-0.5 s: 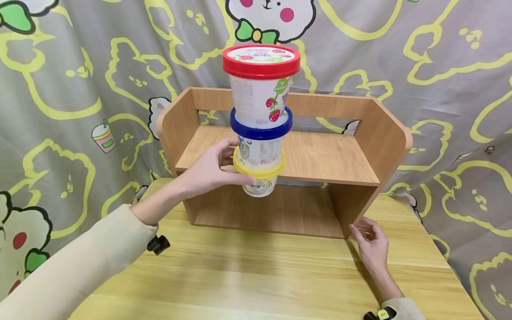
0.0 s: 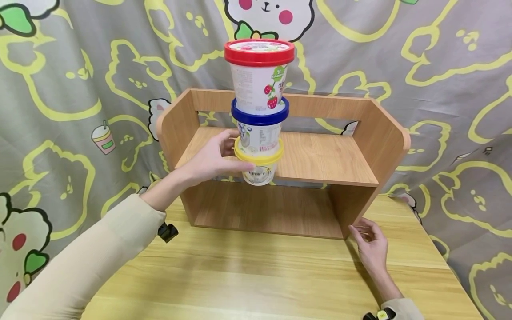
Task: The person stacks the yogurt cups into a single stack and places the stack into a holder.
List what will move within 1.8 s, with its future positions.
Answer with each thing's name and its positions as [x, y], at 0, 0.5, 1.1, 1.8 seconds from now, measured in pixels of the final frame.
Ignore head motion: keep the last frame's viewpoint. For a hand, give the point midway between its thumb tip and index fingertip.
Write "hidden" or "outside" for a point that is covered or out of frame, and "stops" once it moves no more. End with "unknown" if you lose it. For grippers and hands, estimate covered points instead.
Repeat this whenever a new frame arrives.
left hand: [250, 149] [249, 143] [250, 137] [250, 138]

